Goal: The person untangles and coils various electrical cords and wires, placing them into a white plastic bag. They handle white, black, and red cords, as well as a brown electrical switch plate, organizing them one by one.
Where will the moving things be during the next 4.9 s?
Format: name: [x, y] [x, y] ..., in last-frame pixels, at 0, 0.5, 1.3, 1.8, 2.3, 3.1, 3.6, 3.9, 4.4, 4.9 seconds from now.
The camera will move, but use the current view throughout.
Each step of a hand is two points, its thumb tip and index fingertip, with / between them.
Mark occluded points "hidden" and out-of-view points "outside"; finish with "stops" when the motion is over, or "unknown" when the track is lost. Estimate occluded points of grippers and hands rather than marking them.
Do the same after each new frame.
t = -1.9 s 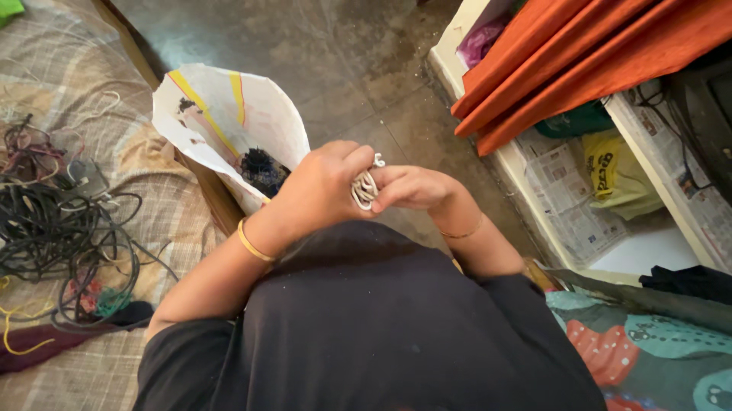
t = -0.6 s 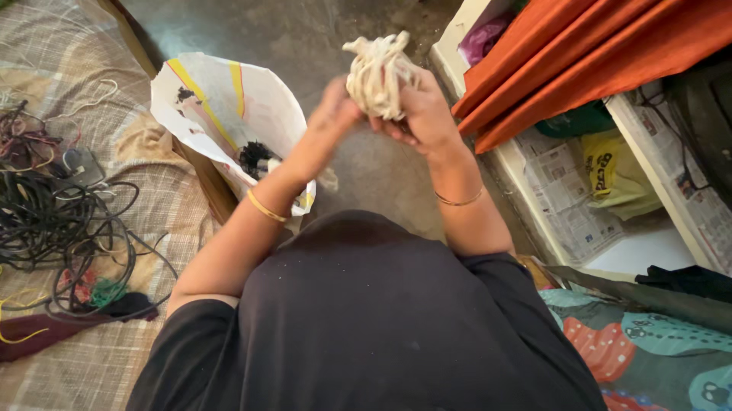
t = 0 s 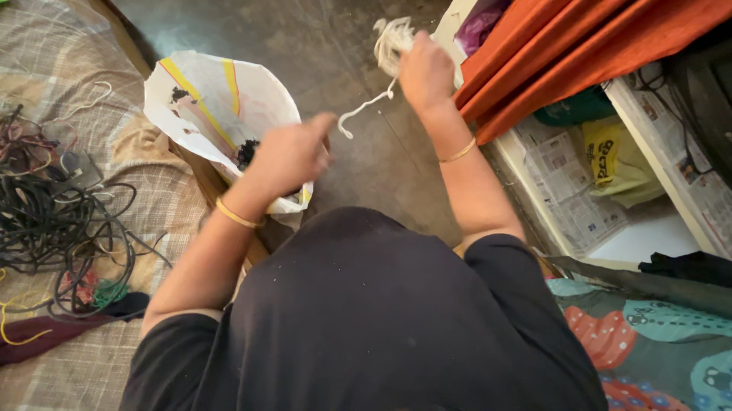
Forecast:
white power cord bundle with plug: [396, 48] [394, 83] outside outside [431, 16] [590, 42] [345, 95] [418, 56] [477, 24] [396, 74]
left hand: [329, 154]/[330, 126] [318, 84]/[306, 66] [287, 116]/[283, 139] [278, 128]/[276, 128] [388, 137]/[372, 85] outside/[31, 139] [344, 178]/[368, 195] [302, 155]/[303, 170] [373, 172]/[363, 175] [342, 139]/[338, 141]
right hand: [403, 48]/[414, 47] [396, 88]/[400, 93] outside outside unknown

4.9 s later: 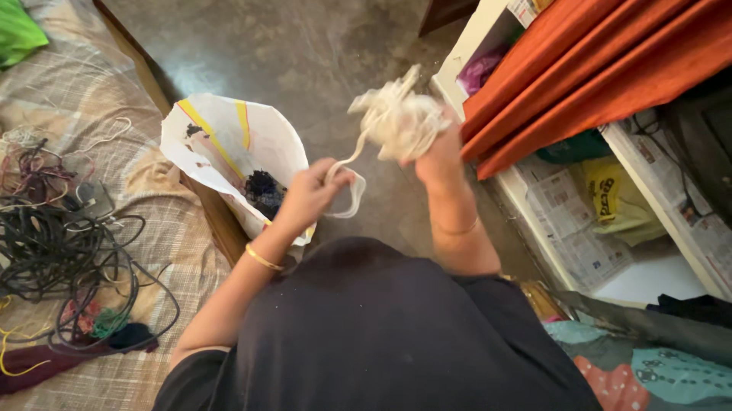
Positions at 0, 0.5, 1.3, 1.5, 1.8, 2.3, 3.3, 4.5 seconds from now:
white power cord bundle with plug: [400, 118] [367, 151] [350, 155] [335, 189] [330, 162] [280, 185] [178, 163] hidden
white plastic bag: [237, 158] [237, 158] [237, 158] [237, 158] [237, 158] [237, 158] [156, 149] [228, 164]
beige socket box: [17, 148] hidden hidden hidden hidden hidden [61, 156] [69, 196]
cream wire: hidden hidden hidden hidden hidden hidden outside [163, 212]
tangled red wire: [40, 177] [40, 177] [40, 177] [40, 177] [40, 177] [40, 177] [40, 177] [125, 271]
left hand: [348, 175]/[344, 176] [327, 156]/[326, 149] [326, 137]/[319, 131] [343, 138]/[344, 136] [281, 162]/[337, 154] [275, 181]/[287, 181] [121, 159]/[111, 163] [154, 298]/[152, 292]
right hand: [392, 125]/[392, 121] [378, 145]/[388, 138] [353, 156]/[371, 150] [336, 185]/[347, 178] [335, 160]/[345, 155] [289, 187]/[299, 183] [194, 191]/[198, 162] [178, 206]/[180, 213]

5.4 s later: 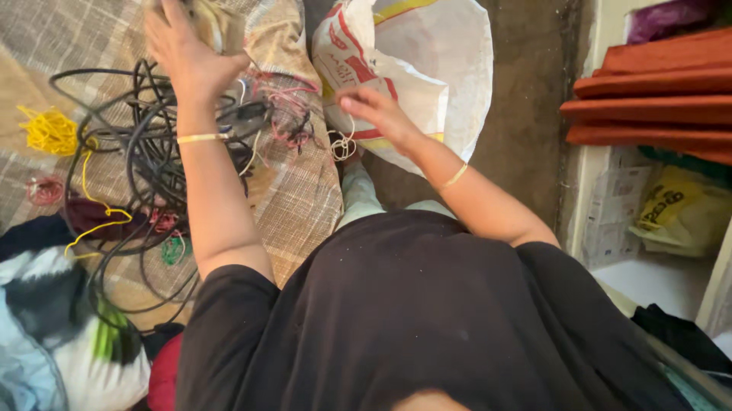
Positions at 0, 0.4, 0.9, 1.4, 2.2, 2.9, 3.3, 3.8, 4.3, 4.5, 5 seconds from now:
white plastic bag: [406, 78] [406, 78] [406, 78] [406, 78] [404, 90] [407, 89] [404, 83] [408, 78] [425, 90] stops
beige socket box: [213, 27] [340, 91] [402, 107] outside [633, 95] [384, 47] [384, 47] [384, 47] hidden hidden hidden
brown switch plate with wires: [254, 98] [254, 98] [254, 98] [254, 98] [254, 98] [254, 98] [254, 98] [244, 62] [373, 94] [447, 165] [690, 293]
tangled red wire: [284, 105] [271, 109] [261, 112] [209, 139] [227, 120] stops
left hand: [240, 57]/outside [323, 112]/[301, 48] [309, 149]/[311, 127] [249, 179]/[248, 173] [380, 89]/[379, 86] [351, 83]/[348, 86] [296, 84]/[274, 65] [263, 86]/[236, 50] [322, 76]/[321, 49] [382, 109]/[383, 79] [510, 118]/[520, 75]
right hand: [349, 104]/[340, 97] [332, 97]/[325, 49] [408, 90]/[402, 55] outside [615, 100]/[603, 82] [401, 92]/[404, 79] [379, 117]/[379, 100] [390, 128]/[390, 112] [384, 113]/[385, 62] [425, 130]/[420, 78] [611, 190]/[591, 164]

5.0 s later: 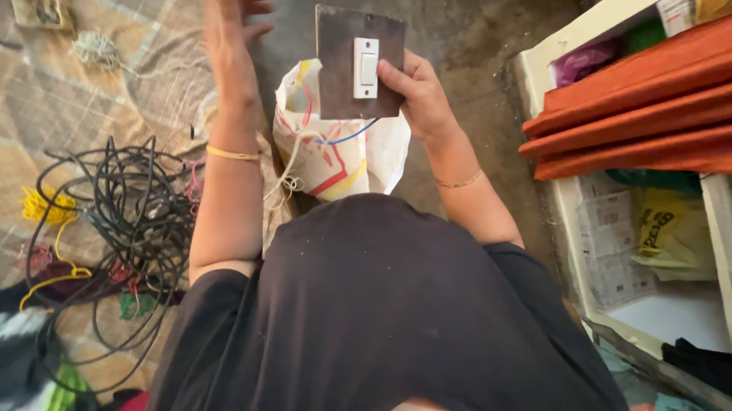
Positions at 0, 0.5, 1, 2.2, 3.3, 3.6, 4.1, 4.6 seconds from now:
white plastic bag: [341, 143] [341, 143] [341, 143] [365, 126] [351, 114] stops
brown switch plate with wires: [360, 64] [426, 42] [405, 72] [367, 83] hidden hidden hidden hidden
cream wire: [289, 185] [289, 185] [289, 185] [289, 185] [289, 185] [314, 164] [337, 174] [370, 165]
left hand: [242, 1]/outside [357, 122]/[361, 118] [373, 90]/[378, 87] [329, 122]/[330, 124] [315, 180]/[319, 164] [326, 153]/[322, 162] [249, 85]/[276, 121] [363, 153]/[359, 161]
right hand: [376, 71]/[360, 60] [418, 52]/[425, 46] [425, 65]/[415, 46] [373, 85]/[374, 86] [411, 126]/[361, 154] [361, 149]/[356, 121] [345, 155]/[343, 150] [388, 156]/[377, 130]

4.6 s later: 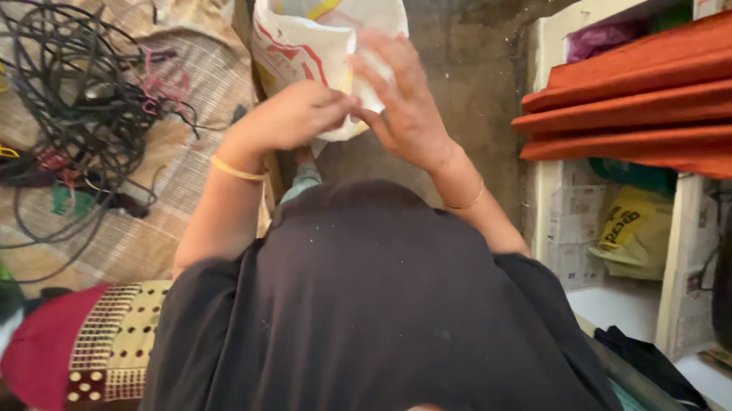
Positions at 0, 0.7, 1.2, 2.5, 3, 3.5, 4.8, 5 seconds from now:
cream wire: [350, 112] [441, 63] [477, 104] [442, 74] [554, 90] [622, 67] [536, 58] [483, 74]
left hand: [338, 98]/[332, 108] [421, 107]/[411, 124] [425, 126]/[410, 125] [446, 75]/[437, 30] [478, 126]/[459, 123] [455, 144]/[462, 138] [436, 103]/[446, 97] [424, 64]/[437, 60]
right hand: [367, 109]/[359, 73] [549, 45]/[540, 36] [520, 60]/[513, 55] [460, 79]/[457, 117] [649, 96]/[607, 147] [627, 62]/[623, 47] [518, 61]/[511, 61] [461, 83]/[451, 104]

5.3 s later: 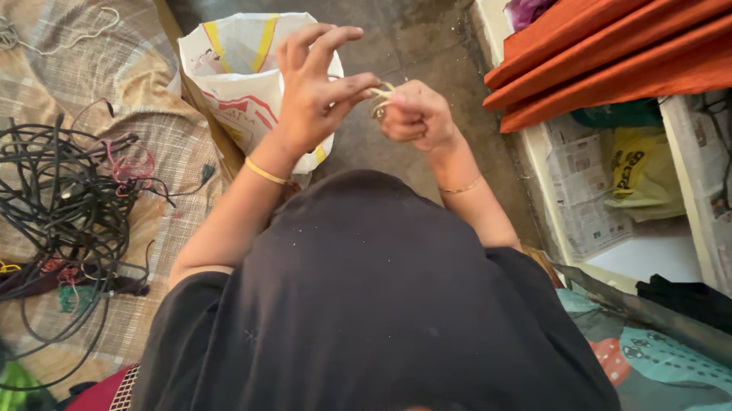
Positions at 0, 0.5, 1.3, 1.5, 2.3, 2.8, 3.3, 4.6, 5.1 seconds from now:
white plastic bag: [254, 82] [254, 82] [254, 82] [274, 81] [295, 98] stops
cream wire: [383, 97] [379, 96] [316, 55] [300, 76] hidden hidden hidden hidden hidden
thin white cord with balled end: [9, 34] hidden hidden hidden hidden hidden [121, 77] [370, 145] [476, 180]
left hand: [370, 96]/[374, 79] [369, 110]/[373, 80] [312, 61]/[308, 45] [298, 88]/[283, 68] [164, 92]/[146, 58] [42, 34]/[12, 22] [149, 88]/[144, 74] [378, 167]/[371, 184] [484, 193]/[465, 183]
right hand: [398, 93]/[421, 118] [401, 68]/[412, 112] [359, 87]/[351, 100] [360, 87]/[352, 100] [205, 118]/[213, 132] [194, 148]/[175, 127] [206, 133]/[181, 127] [381, 128]/[376, 121] [487, 199]/[481, 201]

